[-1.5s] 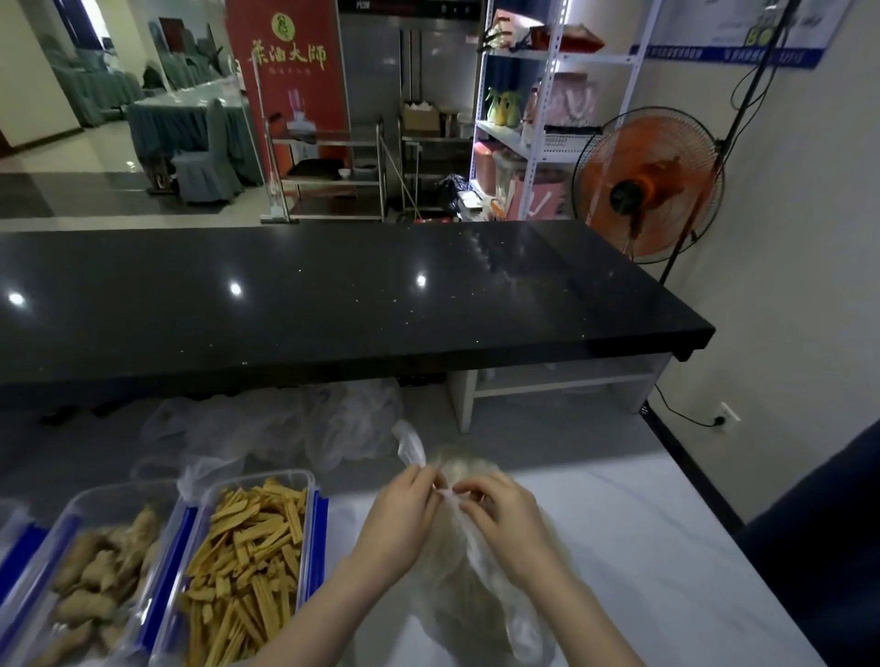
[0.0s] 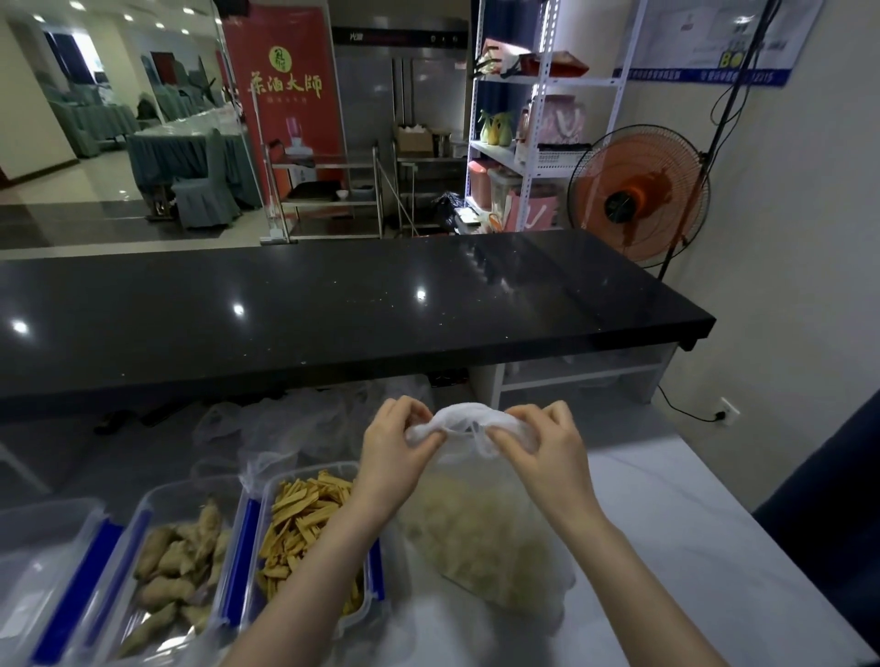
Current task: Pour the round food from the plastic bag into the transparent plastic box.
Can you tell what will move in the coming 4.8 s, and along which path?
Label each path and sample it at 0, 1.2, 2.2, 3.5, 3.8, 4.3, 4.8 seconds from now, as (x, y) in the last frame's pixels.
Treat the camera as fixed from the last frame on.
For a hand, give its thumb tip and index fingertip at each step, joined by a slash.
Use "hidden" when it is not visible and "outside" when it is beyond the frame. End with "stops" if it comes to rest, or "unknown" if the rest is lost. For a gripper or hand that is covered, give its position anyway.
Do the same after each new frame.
translucent white plastic bag: (481, 509) (479, 518) (506, 511) outside outside outside outside
pale round food pieces: (478, 539) (479, 551) (509, 568) outside outside outside outside
left hand: (444, 431)/(433, 420) (446, 426)/(453, 408) (520, 509)/(472, 450) outside outside outside outside
right hand: (495, 429)/(503, 422) (444, 438)/(457, 369) (477, 386)/(464, 388) outside outside outside outside

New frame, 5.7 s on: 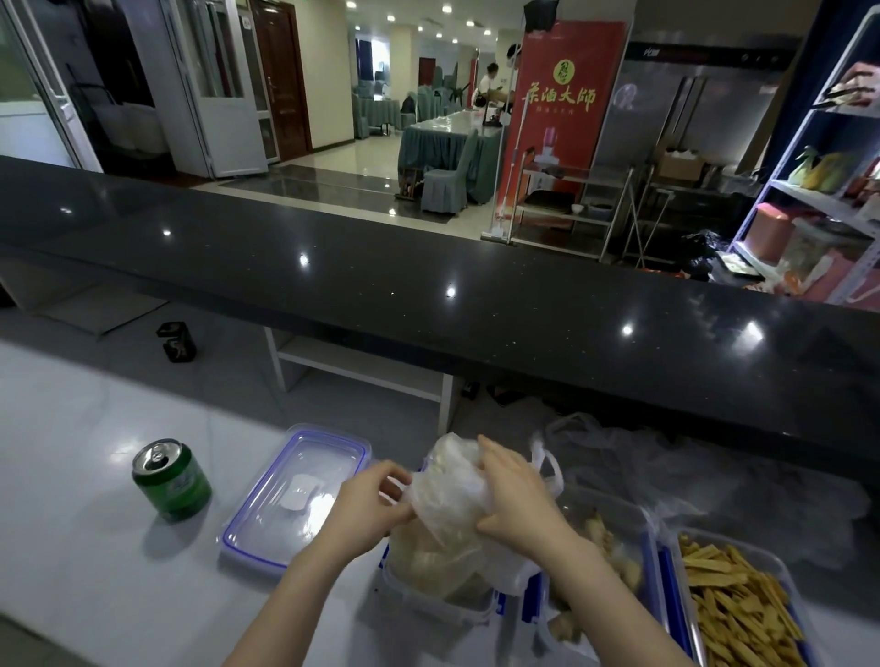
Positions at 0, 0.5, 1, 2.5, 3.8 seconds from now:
translucent white plastic bag: (457, 512) (462, 520) (462, 495) (465, 486) (511, 412)
pale round food pieces: (437, 553) (448, 552) (456, 532) (456, 550) (470, 536)
left hand: (412, 511)/(412, 492) (438, 501)/(446, 473) (454, 485)/(439, 455) (435, 456)/(438, 452) (464, 427)/(455, 419)
right hand: (475, 515)/(465, 457) (470, 497)/(466, 482) (487, 453)/(476, 428) (467, 484)/(480, 429) (523, 395)/(536, 378)

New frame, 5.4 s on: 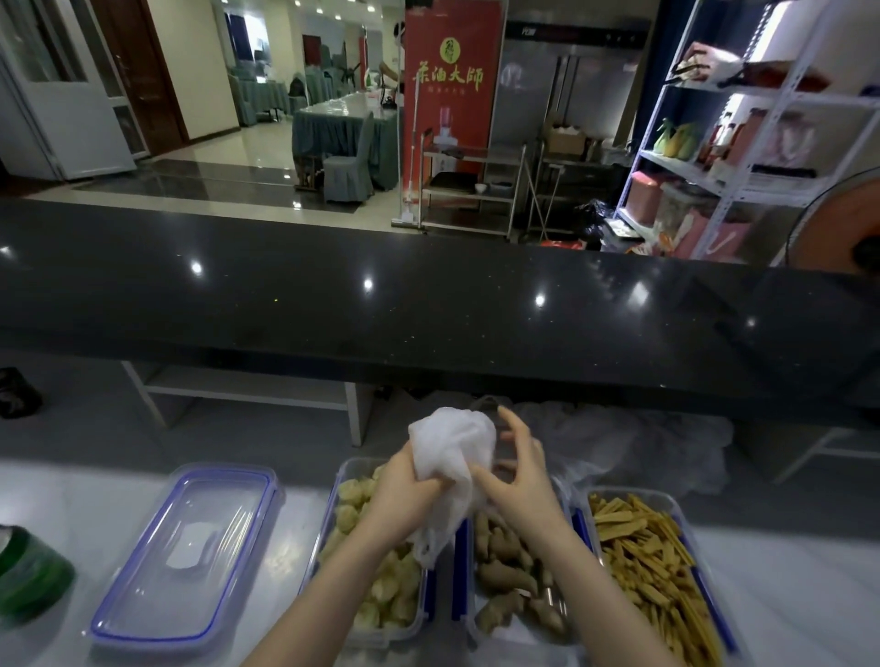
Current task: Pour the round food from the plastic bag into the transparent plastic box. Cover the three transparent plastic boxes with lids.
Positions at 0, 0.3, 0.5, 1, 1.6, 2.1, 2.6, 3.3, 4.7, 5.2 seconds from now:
translucent white plastic bag: (450, 461) (461, 450) (480, 444) (451, 429) stops
clear lid with blue rim: (190, 550) (190, 550) (190, 550) (190, 550) (190, 550) (190, 550) (190, 550) (164, 507) (355, 543) (349, 548)
clear plastic box with blue clips: (377, 557) (377, 557) (377, 557) (377, 557) (377, 557) (377, 557) (377, 557) (377, 557) (377, 557) (350, 568)
left hand: (449, 476)/(446, 443) (473, 456)/(470, 444) (447, 444)/(443, 415) (403, 502)/(387, 454) (407, 515)/(390, 461) (359, 560)/(346, 501) (242, 585)/(220, 563) (192, 528)/(190, 512) (303, 556)/(298, 538) (297, 555)/(287, 528)

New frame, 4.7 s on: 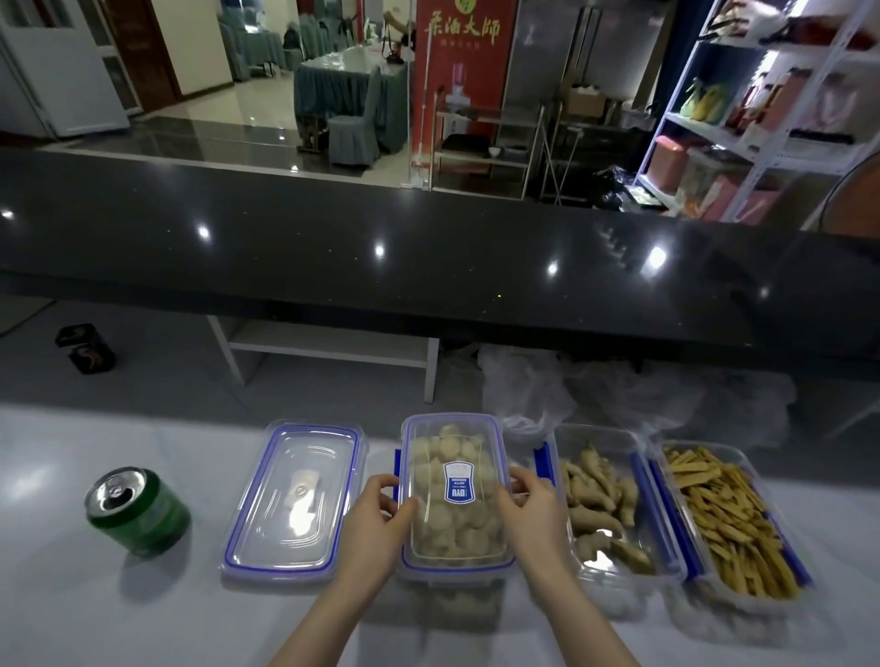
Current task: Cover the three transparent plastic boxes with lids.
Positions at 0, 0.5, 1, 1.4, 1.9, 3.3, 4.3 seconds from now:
clear lid with blue rim: (298, 496) (298, 496) (298, 496) (298, 496) (287, 496) (599, 488) (612, 527)
left hand: (412, 499)/(404, 484) (406, 498)/(388, 475) (409, 502)/(389, 466) (409, 497)/(399, 470) (258, 535)/(239, 500) (534, 497)/(525, 465) (564, 538)/(550, 496)
right hand: (495, 481)/(501, 471) (484, 484)/(502, 471) (489, 489)/(505, 468) (490, 489)/(500, 470) (323, 507)/(331, 467) (626, 476)/(624, 437) (648, 516)/(642, 485)

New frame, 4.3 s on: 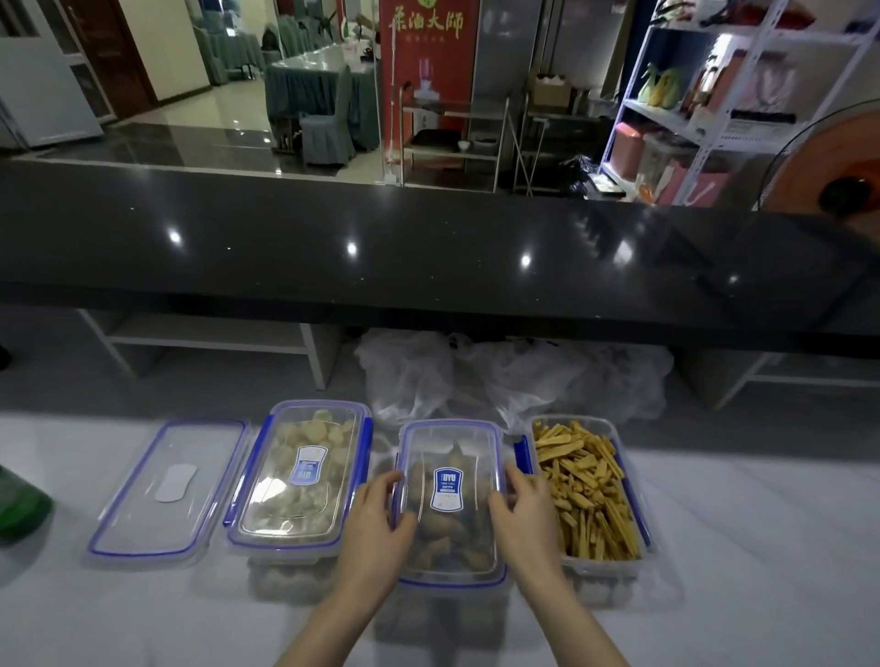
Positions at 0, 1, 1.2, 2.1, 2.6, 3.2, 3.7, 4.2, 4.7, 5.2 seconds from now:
clear lid with blue rim: (173, 485) (173, 485) (173, 485) (173, 485) (173, 485) (173, 485) (167, 481) (160, 415) (393, 424) (606, 487)
left hand: (408, 511)/(402, 472) (421, 487)/(411, 451) (416, 489)/(408, 453) (399, 491)/(379, 465) (403, 496)/(387, 470) (253, 482)/(256, 475) (196, 548)/(185, 538) (56, 466)/(79, 460) (324, 462)/(331, 442) (585, 511)/(571, 489)
right hand: (492, 486)/(496, 457) (503, 476)/(500, 458) (504, 480)/(502, 461) (480, 481)/(498, 463) (483, 485)/(492, 458) (369, 478)/(375, 442) (193, 512)/(191, 474) (180, 449)/(216, 405) (435, 435)/(442, 398) (652, 485)/(651, 462)

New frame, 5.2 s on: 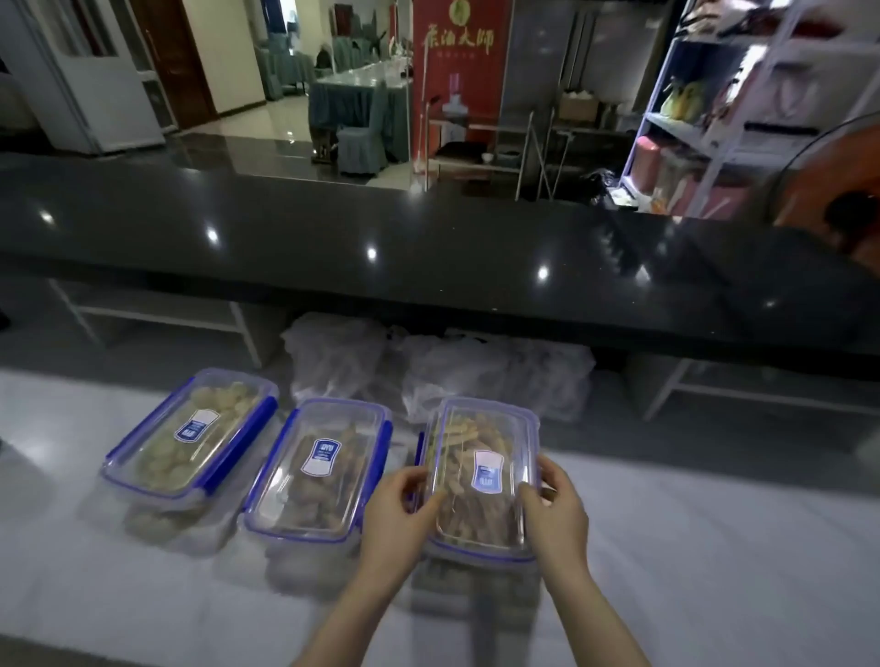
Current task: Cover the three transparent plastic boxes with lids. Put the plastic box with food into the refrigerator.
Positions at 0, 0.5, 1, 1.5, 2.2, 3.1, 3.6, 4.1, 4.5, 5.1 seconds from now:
clear lid with blue rim: (483, 476) (472, 473) (496, 499) (494, 492) (494, 495) (495, 495) (493, 494) (553, 517) outside hidden
clear plastic box of yellow sticks: (478, 488) (470, 486) (494, 512) (492, 506) (492, 510) (494, 512) (491, 509) (547, 532) outside hidden
left hand: (444, 493)/(435, 472) (434, 463)/(427, 440) (461, 475)/(445, 464) (458, 472)/(436, 450) (460, 473)/(472, 444) (498, 499)/(490, 452) (462, 487)/(438, 453) (514, 515)/(501, 489) outside/(757, 640) unknown
right hand: (523, 477)/(529, 455) (505, 467)/(513, 454) (538, 478)/(545, 480) (538, 477)/(562, 476) (534, 484)/(554, 464) (535, 488)/(549, 486) (536, 501)/(557, 492) (592, 558)/(603, 540) outside unknown

